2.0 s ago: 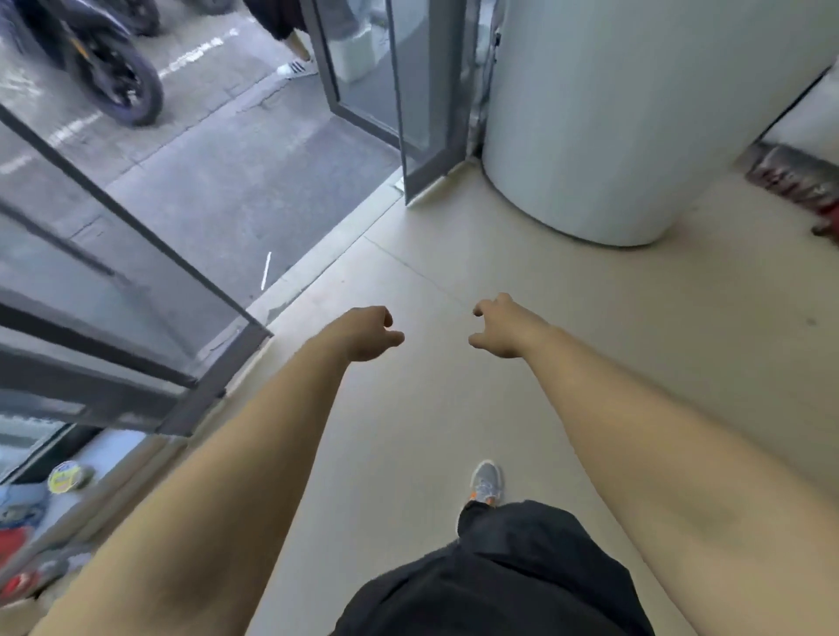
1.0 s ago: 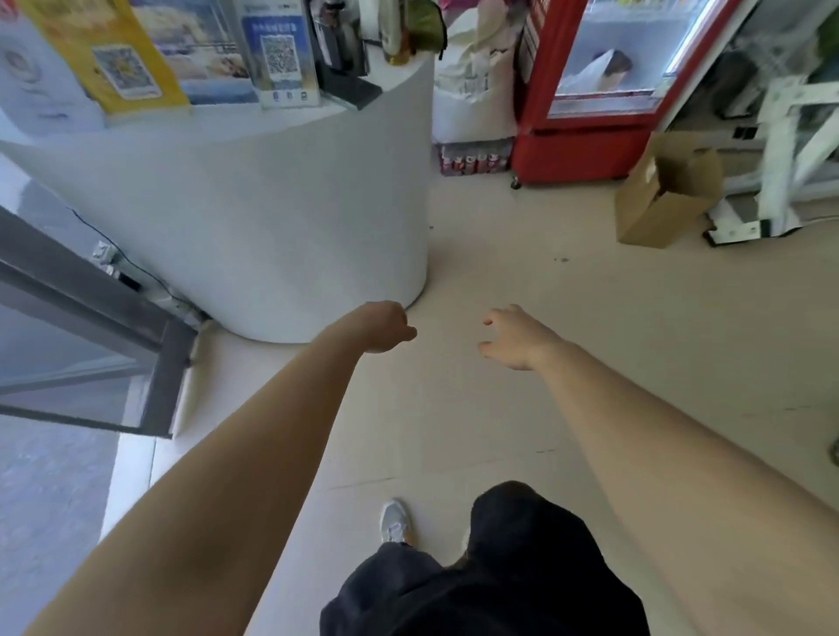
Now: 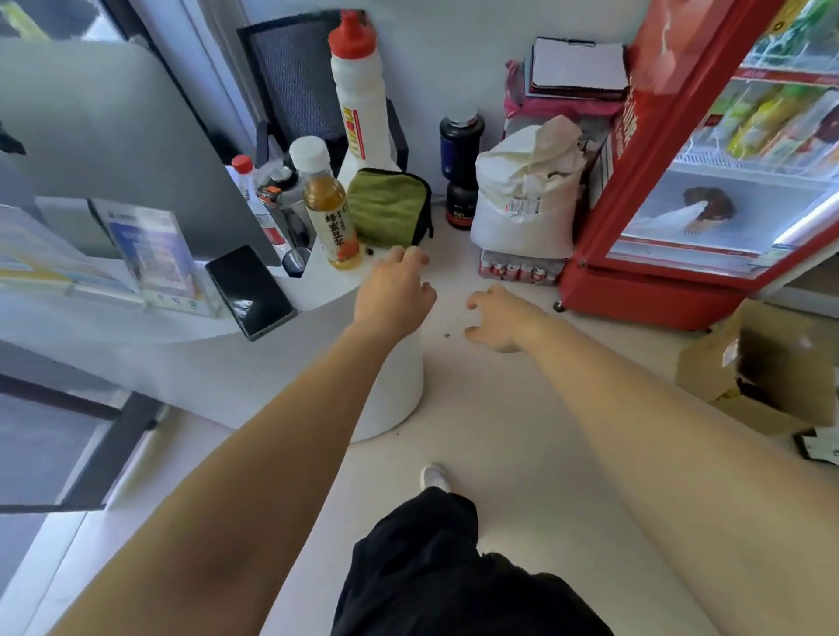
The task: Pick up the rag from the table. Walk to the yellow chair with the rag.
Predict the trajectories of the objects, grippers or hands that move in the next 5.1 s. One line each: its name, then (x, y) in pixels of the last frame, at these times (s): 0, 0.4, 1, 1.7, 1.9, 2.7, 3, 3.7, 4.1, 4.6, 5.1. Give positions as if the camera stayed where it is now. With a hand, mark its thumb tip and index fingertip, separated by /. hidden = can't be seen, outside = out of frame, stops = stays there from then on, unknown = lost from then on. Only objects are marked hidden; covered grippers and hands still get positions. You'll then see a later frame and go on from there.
green and gray rag: (388, 206) (385, 191) (455, 129) (433, 360) (410, 463) outside outside hidden hidden hidden hidden
left hand: (425, 284)/(420, 258) (410, 235)/(404, 203) (438, 137)/(425, 121) (401, 379)/(403, 386) (374, 505)/(378, 502) outside outside unknown
right hand: (465, 329)/(469, 301) (454, 253)/(450, 230) (453, 193)/(442, 200) (422, 339)/(410, 331) (393, 444)/(388, 430) outside outside unknown

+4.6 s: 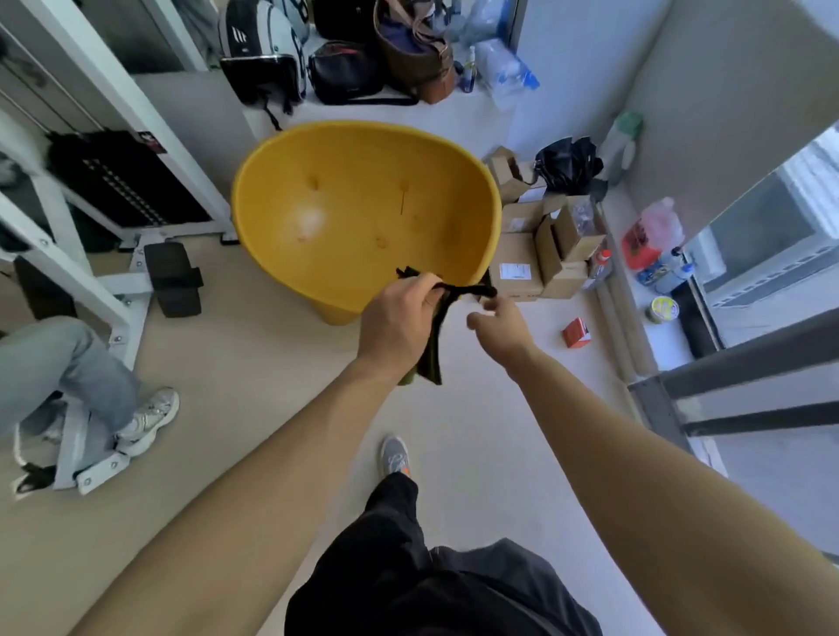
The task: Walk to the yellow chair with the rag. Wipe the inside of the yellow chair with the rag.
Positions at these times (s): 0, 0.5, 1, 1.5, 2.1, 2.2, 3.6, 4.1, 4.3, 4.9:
green and gray rag: (431, 319) (403, 183) (405, 73) (421, 201) (438, 235) (436, 230) (392, 255) (393, 182) (393, 204) (406, 173)
left hand: (437, 284)/(436, 290) (399, 71)/(405, 87) (358, 42)/(358, 70) (401, 242)/(396, 247) (432, 247)/(420, 237) (432, 242)/(421, 232) (395, 269)/(381, 260) (401, 194)/(388, 183) (394, 222)/(393, 213) (414, 192)/(410, 180)
right hand: (473, 319)/(477, 293) (410, 218)/(411, 219) (410, 58)/(416, 61) (450, 210)/(447, 210) (441, 234)/(435, 214) (440, 231)/(437, 211) (403, 270)/(393, 261) (408, 186)/(402, 174) (411, 215)/(404, 208) (421, 179)/(418, 171)

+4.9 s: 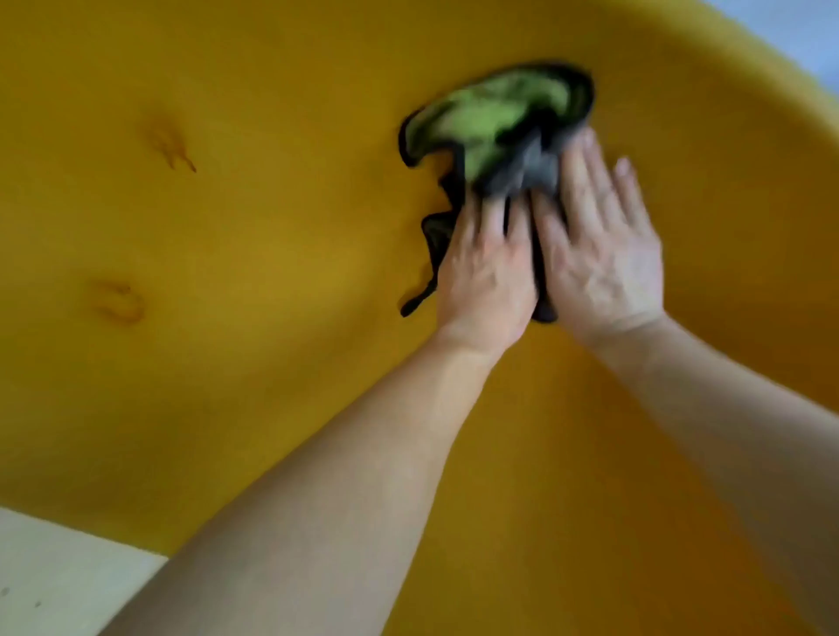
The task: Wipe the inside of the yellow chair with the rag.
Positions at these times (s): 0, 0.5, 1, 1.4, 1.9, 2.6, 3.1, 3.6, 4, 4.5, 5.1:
green and gray rag: (502, 170) (464, 406) (666, 464) outside (770, 338) (659, 570) (816, 373) outside (594, 409) (464, 464) (390, 393)
left hand: (514, 245)/(509, 192) (470, 431)/(469, 376) (668, 542)/(693, 496) (695, 593)/(713, 614) outside/(776, 302) outside/(676, 596) outside/(813, 330) (613, 571)/(605, 579) (570, 409)/(573, 376) (435, 479)/(431, 470) (365, 439)/(369, 398)
right hand: (560, 215)/(554, 174) (505, 443)/(488, 378) (726, 570)/(730, 519) outside outside outside outside outside (587, 462)/(641, 375) (496, 473)/(488, 429) (377, 460)/(395, 388)

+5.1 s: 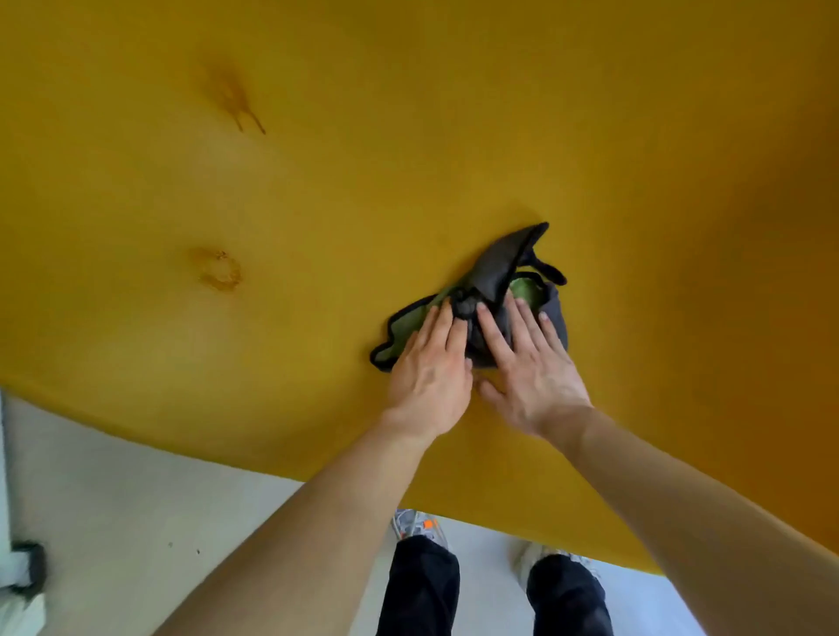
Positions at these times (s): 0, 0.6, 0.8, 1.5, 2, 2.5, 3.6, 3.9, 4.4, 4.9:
green and gray rag: (478, 312) (389, 382) (364, 361) (307, 379) (110, 196) (10, 175) (307, 189) (172, 84) (176, 243) (273, 343)
left hand: (463, 359)/(458, 322) (333, 415)/(339, 419) (295, 419)/(295, 411) (96, 355)/(117, 316) outside outside outside outside outside (282, 296)/(286, 275)
right hand: (478, 376)/(485, 305) (375, 449)/(368, 383) (349, 397)/(335, 338) (289, 412)/(330, 364) (58, 221)/(126, 182) outside/(12, 202) (271, 181)/(323, 170) (136, 146)/(188, 89) (190, 296)/(195, 218) (305, 352)/(304, 308)

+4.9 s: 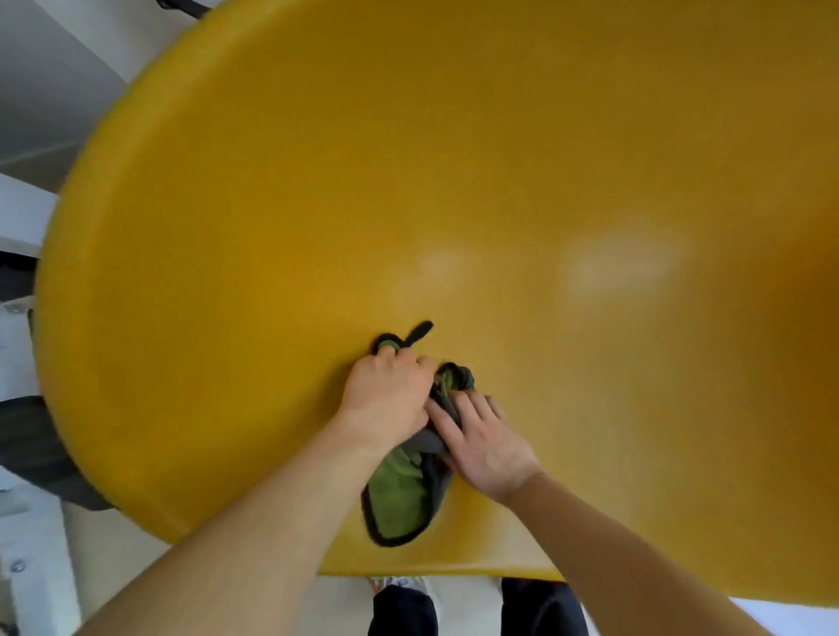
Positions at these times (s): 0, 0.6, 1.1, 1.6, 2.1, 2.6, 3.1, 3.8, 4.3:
green and gray rag: (417, 439) (488, 316) (549, 140) (473, 448) (422, 331) (172, 498) outside (135, 301) (152, 290)
left hand: (422, 391)/(420, 369) (457, 330)/(461, 301) (480, 170)/(488, 137) (438, 438)/(439, 434) (391, 377)/(400, 324) (130, 551)/(126, 488) outside/(32, 514) outside (97, 235)/(55, 205)
right hand: (444, 440)/(433, 395) (499, 340)/(488, 299) (580, 136)/(555, 104) (484, 476)/(477, 428) (435, 345)/(444, 295) (171, 575)/(198, 489) outside (209, 337)/(270, 262) outside

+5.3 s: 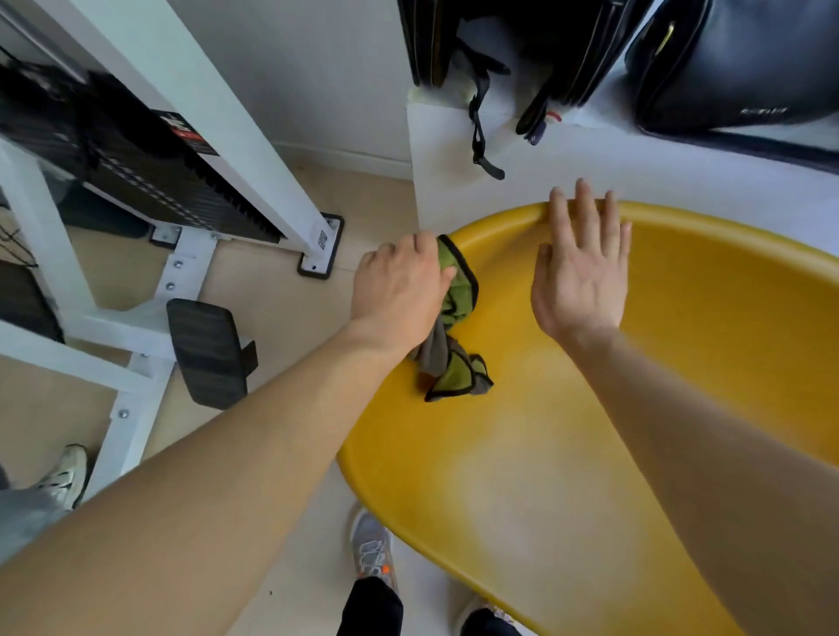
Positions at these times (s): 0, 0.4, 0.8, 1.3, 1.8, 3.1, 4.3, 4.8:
green and gray rag: (446, 321) (395, 398) (379, 377) (419, 487) (378, 452) (399, 331) (515, 272) (598, 290)
left hand: (451, 262)/(422, 250) (361, 393)/(338, 390) (371, 330)/(348, 309) (387, 513)/(380, 518) (355, 440)/(334, 430) (361, 286)/(328, 244) (451, 231)/(443, 248) (539, 215)/(554, 189)
right hand: (556, 243)/(567, 186) (473, 305)/(451, 226) (402, 327)/(407, 260) (430, 347)/(415, 261) (412, 375)/(422, 301) (458, 346)/(473, 382) (528, 206)/(534, 201) (624, 205)/(619, 195)

